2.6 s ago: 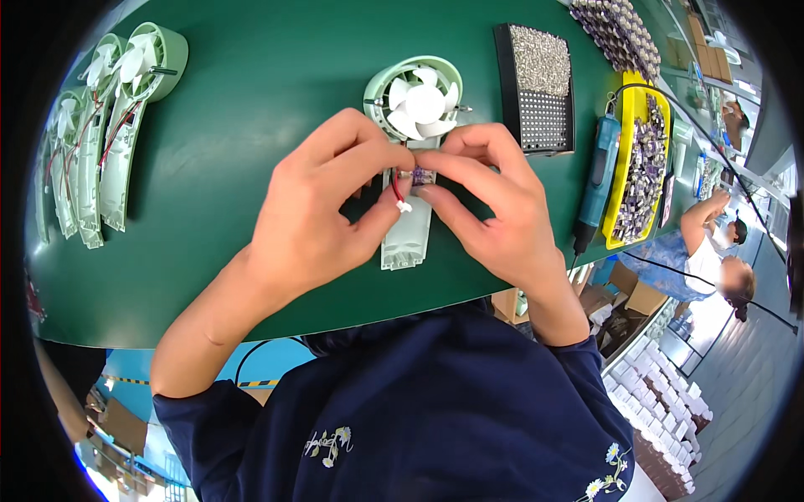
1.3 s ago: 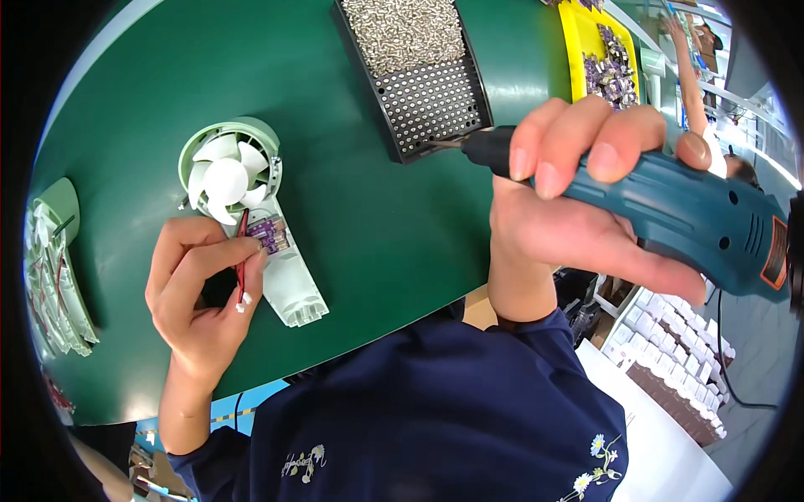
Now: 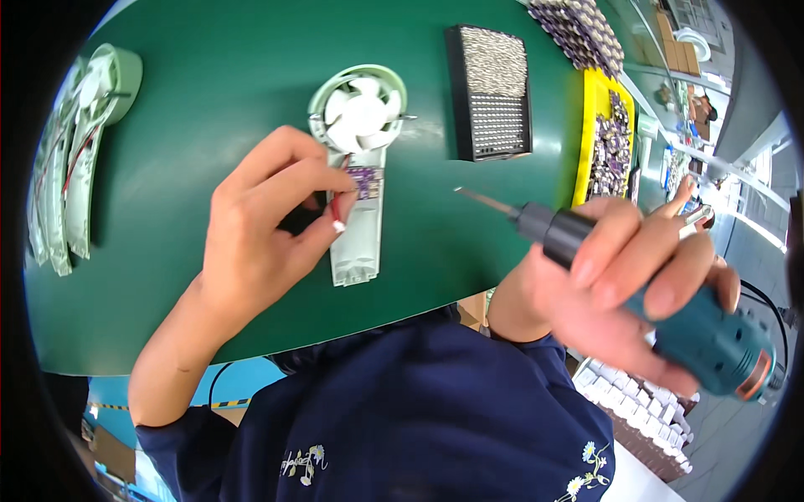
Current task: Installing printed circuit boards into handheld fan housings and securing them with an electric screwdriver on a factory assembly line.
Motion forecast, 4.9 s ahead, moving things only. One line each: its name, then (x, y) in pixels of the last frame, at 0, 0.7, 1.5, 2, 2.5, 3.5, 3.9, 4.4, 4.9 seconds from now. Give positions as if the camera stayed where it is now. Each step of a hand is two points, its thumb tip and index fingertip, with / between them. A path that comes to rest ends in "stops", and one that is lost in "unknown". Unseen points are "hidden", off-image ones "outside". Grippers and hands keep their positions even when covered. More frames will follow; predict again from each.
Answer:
mint green fan housing: (358, 169) (314, 186) (324, 200) (321, 188) (319, 187) (334, 184) (340, 178) (340, 174) (325, 177)
teal electric screwdriver: (653, 295) (552, 337) (557, 166) (460, 261) stops
small purple circuit board: (363, 183) (358, 183) (366, 184) (364, 184) (372, 185) hidden hidden (372, 167) (370, 168)
left hand: (325, 204)/(334, 187) (331, 200)/(338, 183) (349, 201)/(349, 184) (347, 198)/(357, 168) (353, 196)/(362, 175) (361, 194)/(367, 170) (366, 182)/(361, 156) (369, 178)/(354, 144) (365, 181)/(352, 154)
right hand: (673, 411)/(736, 293) (548, 467)/(620, 338) (542, 170)/(568, 160) (393, 186)/(384, 164) (415, 178)/(408, 163) (416, 180)/(405, 172) (415, 164)/(412, 154) (433, 182)/(382, 178) (416, 173)/(390, 168)

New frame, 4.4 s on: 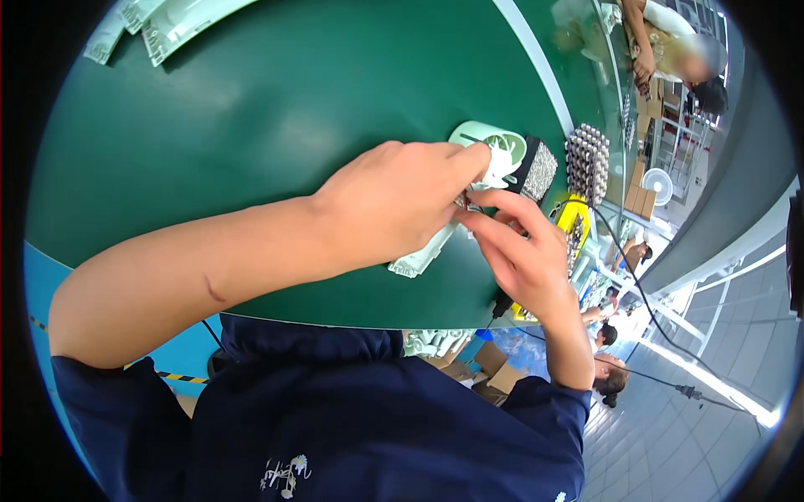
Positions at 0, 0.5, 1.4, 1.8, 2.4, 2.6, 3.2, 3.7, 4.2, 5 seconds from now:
mint green fan housing: (462, 195) (459, 191) (459, 193) (451, 200) (470, 199) (471, 192) (602, 57) (587, 3) outside outside
mint green fan housing: (191, 23) (191, 23) (191, 23) (191, 23) (191, 23) (191, 23) (191, 23) (191, 23) (191, 23) (398, 120)
small purple circuit board: (462, 201) (461, 201) (459, 200) (463, 198) (470, 195) (464, 189) (595, 59) (584, 4) hidden hidden
left hand: (450, 206)/(464, 178) (447, 206)/(459, 184) (447, 206)/(459, 171) (444, 204)/(474, 146) (448, 198)/(482, 136) (445, 204)/(474, 137) (438, 192)/(452, 130) (411, 207)/(422, 186) (423, 163)/(438, 137) (379, 86)/(383, 84)
right hand: (482, 232)/(463, 212) (475, 220)/(469, 207) (480, 212)/(479, 204) (489, 224)/(484, 214) (496, 221)/(484, 196) (460, 225)/(439, 197) (581, 69)/(573, 60) (576, 1)/outside (580, 23)/(559, 13) (556, 230)/(560, 220)

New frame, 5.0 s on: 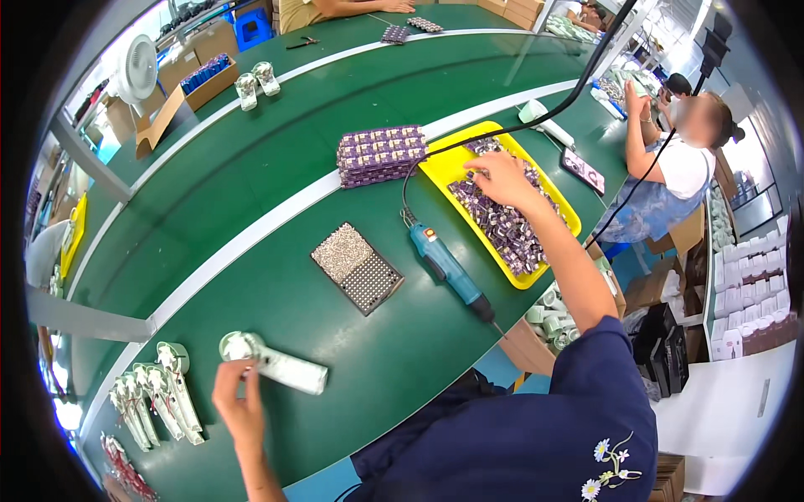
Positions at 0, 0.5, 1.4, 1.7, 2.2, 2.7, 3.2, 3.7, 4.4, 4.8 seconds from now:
mint green fan housing: (270, 364) (310, 365) (301, 369) (301, 366) (300, 367) (298, 369) (296, 369) (306, 368) stops
small purple circuit board: hidden (478, 143) (343, 332) (340, 337) (346, 347) (345, 348) (327, 364) (328, 368) (315, 367) (320, 369)
left hand: (251, 369)/(251, 367) (295, 373)/(293, 369) (305, 368)/(301, 365) (308, 368)/(304, 365) (300, 366)/(297, 361) (298, 367)/(297, 362) (300, 367)/(294, 362) (298, 367)/(296, 363) (298, 367)/(294, 364) (312, 375)/(305, 368)
right hand: (477, 172)/(469, 161) (476, 164)/(473, 156) (338, 329)/(326, 325) (340, 339)/(329, 325) (347, 355)/(334, 333) (346, 346)/(336, 336) (337, 373)/(318, 355) (340, 377)/(319, 359) (335, 372)/(315, 356) (335, 373)/(316, 358)

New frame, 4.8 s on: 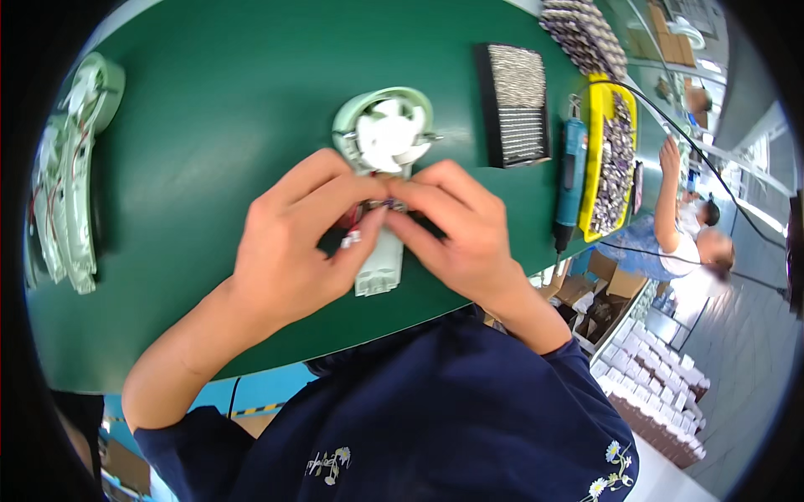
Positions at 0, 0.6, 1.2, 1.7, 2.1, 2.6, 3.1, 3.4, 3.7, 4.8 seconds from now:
mint green fan housing: (382, 186) (371, 189) (357, 189) (348, 189) (360, 187) (389, 182) stops
teal electric screwdriver: (570, 179) (565, 174) (657, 225) (643, 211) (649, 216) (629, 287) (601, 303) (584, 329) (598, 311) (561, 186)
small purple circuit board: (387, 203) (376, 199) (364, 199) (355, 204) (366, 200) (397, 191) (399, 193) (401, 187) (397, 189) hidden
left hand: (370, 208)/(374, 192) (355, 211)/(360, 197) (347, 217)/(348, 201) (334, 220)/(339, 205) (344, 214)/(347, 202) (376, 203)/(380, 192) (381, 206)/(382, 196) (379, 205)/(386, 188) (390, 195)/(390, 186) (382, 214)/(385, 177)
right hand: (389, 215)/(389, 182) (559, 170)/(572, 163) (687, 307)/(725, 203) (684, 283)/(707, 168) (675, 290)/(706, 167) (665, 400)/(740, 270) (614, 434)/(727, 289) (593, 429)/(695, 341) (622, 373)/(673, 292) (395, 224)/(383, 214)

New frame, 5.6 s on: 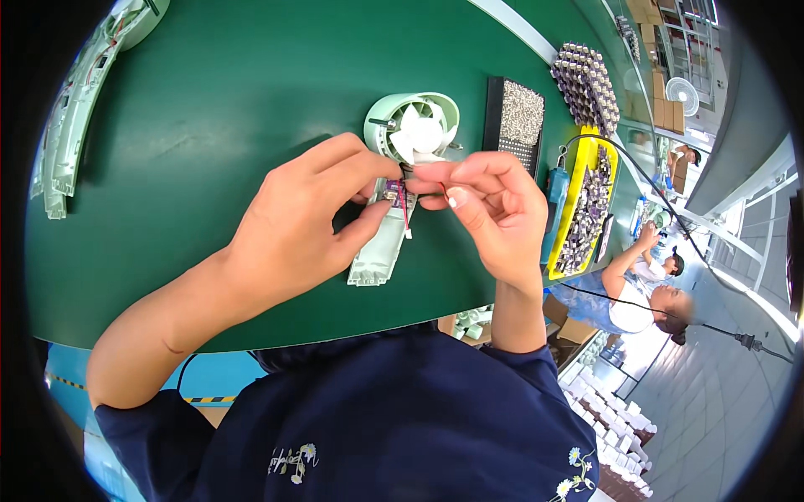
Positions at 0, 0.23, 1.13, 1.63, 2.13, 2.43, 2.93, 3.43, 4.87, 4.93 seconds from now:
mint green fan housing: (396, 186) (396, 185) (385, 193) (393, 192) (410, 191) (394, 189) (396, 187) (397, 187) (402, 201) (408, 199)
small purple circuit board: (397, 193) (398, 192) (398, 190) (408, 190) (419, 188) (407, 184) (408, 182) (409, 186) (410, 197) (415, 194)
left hand: (374, 204)/(392, 176) (374, 204)/(391, 177) (376, 199)/(393, 171) (391, 194)/(403, 173) (395, 186)/(406, 161) (393, 187)/(404, 160) (392, 191)/(402, 165) (391, 189)/(399, 161) (378, 210)/(389, 154) (389, 209)/(400, 149)
right hand: (451, 189)/(446, 168) (449, 194)/(442, 176) (451, 199)/(446, 192) (447, 204)/(441, 196) (449, 188)/(450, 185) (455, 214)/(426, 203) (446, 189)/(431, 171) (443, 186)/(431, 173) (413, 223)/(394, 207) (418, 221)/(401, 207)

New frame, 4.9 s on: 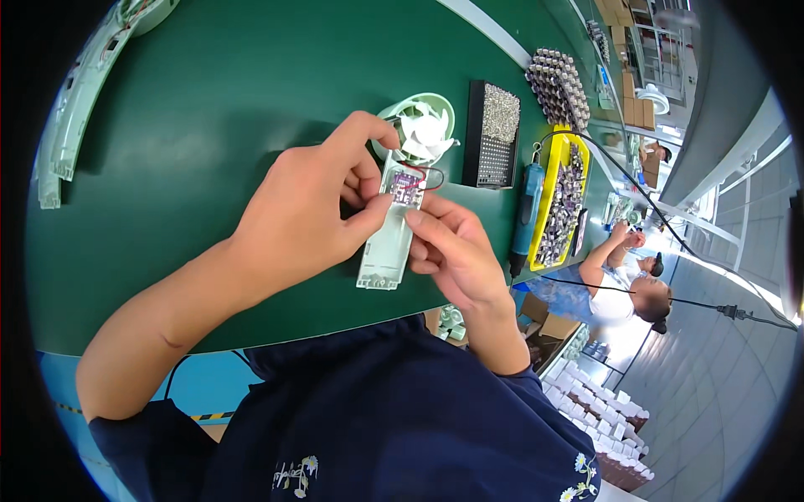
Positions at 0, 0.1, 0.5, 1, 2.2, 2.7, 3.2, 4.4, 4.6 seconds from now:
mint green fan housing: (403, 188) (409, 186) (436, 194) (516, 62) outside outside outside hidden hidden
mint green fan housing: (94, 69) (94, 69) (94, 69) (94, 69) (94, 69) (94, 69) (107, 58) (387, 205) (391, 191)
small purple circuit board: (406, 190) (410, 187) (384, 202) (502, 70) hidden hidden hidden hidden hidden
left hand: (377, 202)/(388, 150) (388, 200)/(398, 145) (356, 217)/(364, 156) (354, 214)/(368, 170) (390, 224)/(392, 216) (186, 21)/outside (134, 41)/(130, 37) (371, 234)/(387, 213) (374, 197)/(381, 188)
right hand: (408, 213)/(389, 201) (412, 211)/(395, 200) (375, 219)/(369, 204) (491, 86)/(483, 77) outside (450, 281)/(436, 267) (562, 227)/(556, 219) (461, 210)/(453, 174) (452, 221)/(447, 178)

